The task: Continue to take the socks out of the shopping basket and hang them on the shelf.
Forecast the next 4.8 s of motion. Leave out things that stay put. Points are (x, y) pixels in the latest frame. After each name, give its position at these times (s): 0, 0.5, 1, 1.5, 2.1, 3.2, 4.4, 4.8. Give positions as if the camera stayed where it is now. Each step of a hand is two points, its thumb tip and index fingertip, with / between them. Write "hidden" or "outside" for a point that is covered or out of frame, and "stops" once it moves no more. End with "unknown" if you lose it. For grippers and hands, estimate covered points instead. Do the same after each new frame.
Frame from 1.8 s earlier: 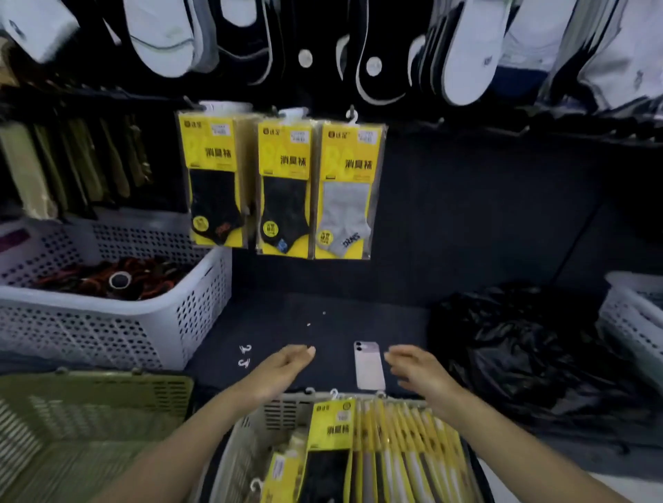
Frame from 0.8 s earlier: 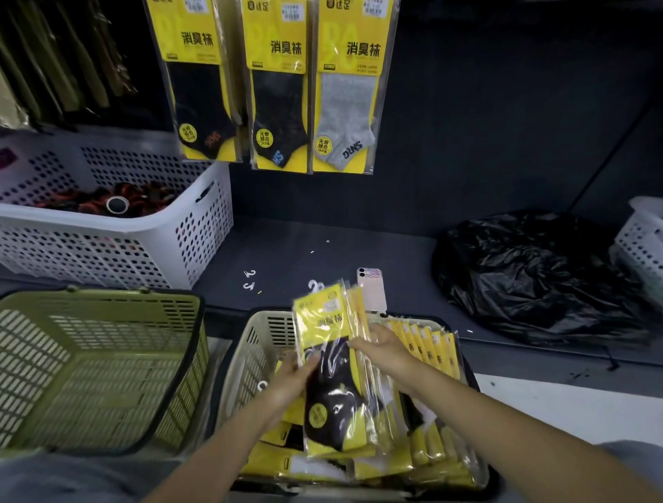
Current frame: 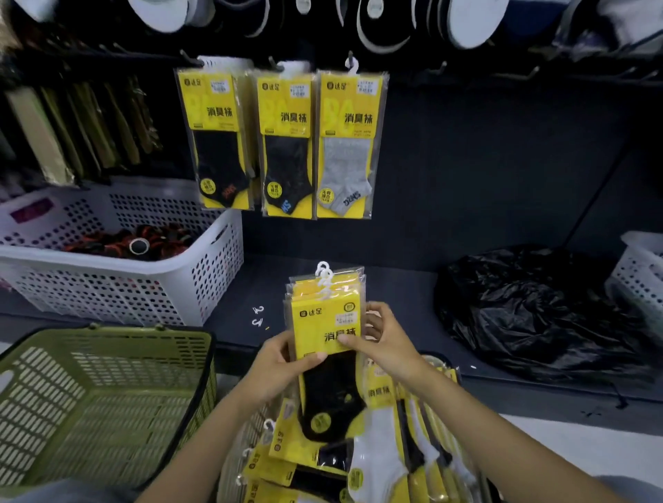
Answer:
yellow pack of black socks with small emblem: (329, 363) (347, 231) (351, 158) (346, 150) (345, 121) hidden hidden hidden
yellow pack of black socks: hidden (287, 228) (245, 168) (246, 140) (275, 150) (364, 155) (347, 45) (347, 45)
yellow pack of grey SNRG socks: hidden hidden hidden hidden hidden (251, 149) (320, 167) (355, 172)
left hand: (324, 354)/(319, 332) (297, 174)/(303, 182) (215, 106)/(230, 130) (213, 85)/(225, 99) (235, 82)/(240, 96) (213, 77)/(231, 114) (298, 95)/(300, 103) (245, 89)/(247, 87)
right hand: (337, 338)/(353, 310) (366, 187)/(361, 180) (370, 113)/(365, 111) (358, 115)/(360, 121) (357, 114)/(349, 118) (375, 102)/(370, 103) (340, 97)/(342, 95) (378, 94)/(371, 88)

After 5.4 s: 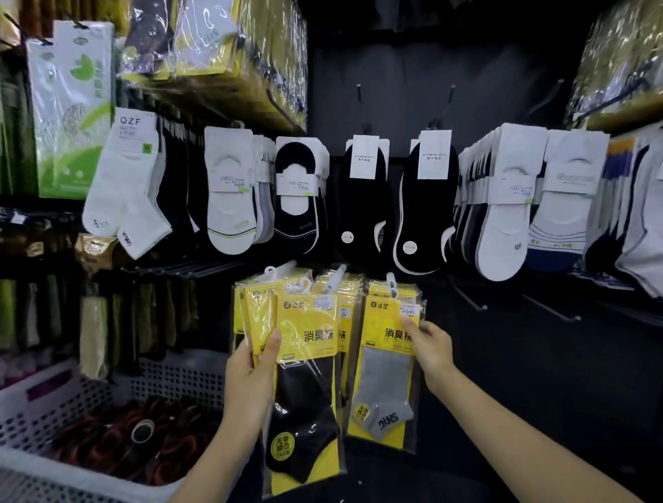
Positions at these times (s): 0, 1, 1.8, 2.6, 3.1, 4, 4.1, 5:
yellow pack of grey SNRG socks: (386, 371) (401, 306) hidden hidden hidden hidden hidden hidden
yellow pack of black socks: (305, 392) (379, 428) (390, 374) (401, 307) hidden hidden hidden hidden
yellow pack of white socks with green lettering: hidden (335, 403) (314, 395) (375, 414) (397, 389) (392, 349) stops
left hand: (277, 330)/(284, 338) (339, 351)/(345, 348) (299, 346)/(308, 343) (367, 363)/(373, 359) (377, 352)/(365, 334) outside outside outside
right hand: (403, 316)/(401, 322) (406, 354)/(399, 359) (407, 324)/(408, 331) (397, 355)/(390, 357) (420, 338)/(421, 337) outside outside outside

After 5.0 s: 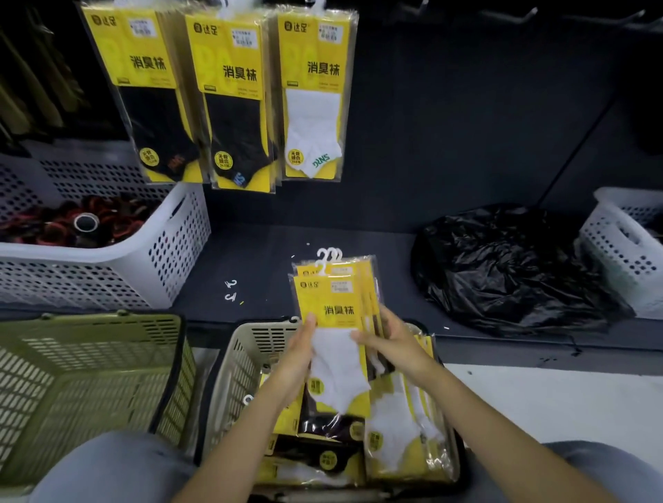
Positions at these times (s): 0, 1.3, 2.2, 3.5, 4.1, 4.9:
yellow pack of plain white socks: (335, 342) (309, 153) (297, 85) hidden hidden hidden
yellow pack of black socks with red logo: hidden (243, 186) (218, 194) (323, 126) (316, 107) (287, 77)
yellow pack of white socks with green lettering: hidden hidden hidden (146, 155) (160, 151) (283, 87)
left hand: (316, 315)/(327, 321) (220, 135)/(231, 137) (174, 138)/(192, 143) (155, 148)/(187, 157) (178, 150)/(206, 163) (172, 150)/(189, 145)
right hand: (350, 333)/(353, 310) (348, 135)/(343, 127) (337, 110)/(352, 118) (335, 77)/(329, 72) (340, 124)/(347, 132) (355, 54)/(348, 57)

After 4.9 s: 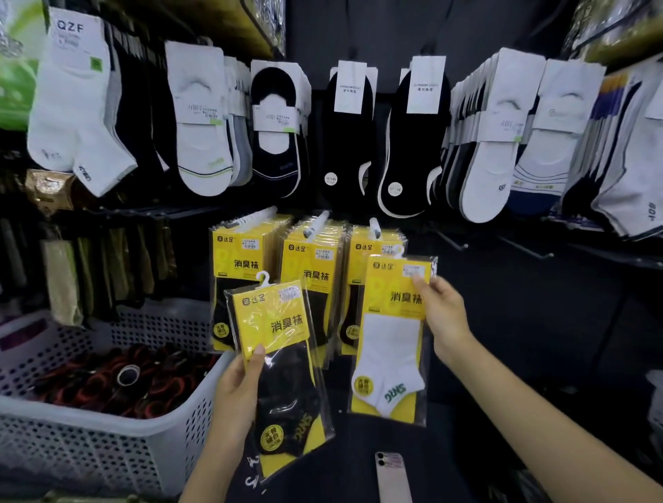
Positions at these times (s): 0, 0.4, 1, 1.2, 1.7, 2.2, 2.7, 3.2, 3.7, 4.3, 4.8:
yellow pack of white socks with green lettering: (392, 338) (374, 313) (373, 291) (373, 291) hidden hidden hidden hidden hidden hidden hidden
yellow pack of black socks with yellow lettering: (280, 375) (284, 375) (301, 374) (322, 377) (387, 336) (378, 311) (374, 298) stops
yellow pack of plain white socks: hidden hidden hidden hidden hidden hidden hidden outside outside outside (414, 474)
left hand: (263, 344)/(276, 339) (265, 345)/(275, 336) (282, 344)/(292, 338) (305, 344)/(315, 336) (371, 301)/(354, 280) (368, 283)/(347, 270) (363, 393)/(349, 378) outside outside outside (395, 459)/(376, 453)
right hand: (414, 274)/(408, 276) (391, 256)/(386, 258) (377, 303)/(380, 307) (349, 318)/(344, 318) (409, 283)/(402, 280) (389, 269)/(388, 274) (428, 407)/(431, 403) outside outside outside (426, 436)/(440, 431)

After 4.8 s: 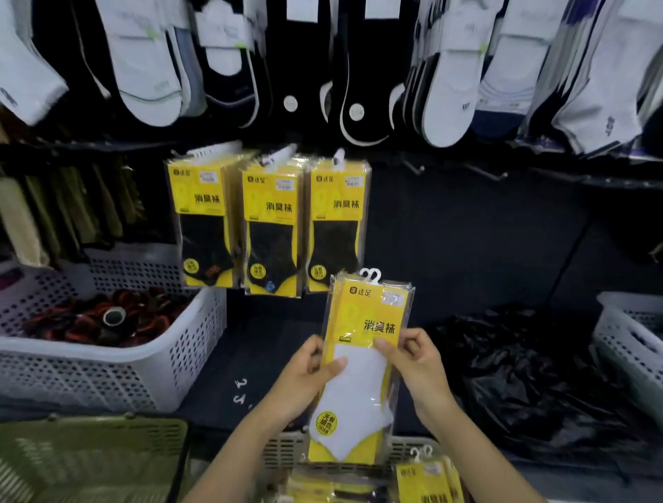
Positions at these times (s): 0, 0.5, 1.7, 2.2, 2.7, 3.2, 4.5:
yellow pack of plain white socks: (358, 371) (329, 285) (332, 216) (334, 177) hidden hidden hidden
yellow pack of white socks with green lettering: hidden (273, 288) (265, 271) (329, 278) (339, 243) (336, 222) hidden
yellow pack of white socks with green lettering: hidden (245, 298) (226, 284) (264, 287) (251, 282) (257, 284) (341, 233)
left hand: (347, 363)/(333, 361) (254, 254)/(258, 278) (228, 241)/(235, 268) (246, 245)/(240, 279) (222, 242)/(221, 267) (233, 243)/(239, 271) (323, 246)/(321, 237)
right hand: (375, 344)/(390, 341) (347, 245)/(342, 236) (356, 225)/(353, 231) (349, 237)/(345, 242) (354, 204)/(351, 211) (355, 232)/(356, 237) (354, 209)/(353, 217)

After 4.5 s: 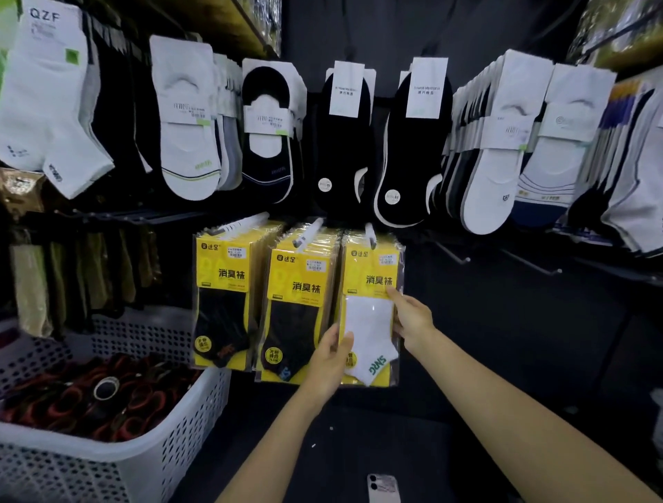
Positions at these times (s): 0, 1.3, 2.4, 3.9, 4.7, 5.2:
yellow pack of white socks with green lettering: (369, 313) (360, 298) (360, 298) hidden hidden hidden
yellow pack of black socks with yellow lettering: hidden hidden outside (363, 319) (379, 282) (379, 282)
yellow pack of black socks with yellow lettering: hidden outside outside (276, 350) (331, 385) (394, 353)
yellow pack of grey socks: hidden hidden outside (208, 338) (261, 365) (226, 353)
left hand: (353, 332)/(351, 321) outside outside (248, 318)/(237, 327) (299, 339)/(295, 336) (252, 323)/(252, 362)
right hand: (385, 289)/(384, 298) outside outside (386, 275)/(378, 283) (344, 324)/(347, 330) (415, 309)/(407, 308)

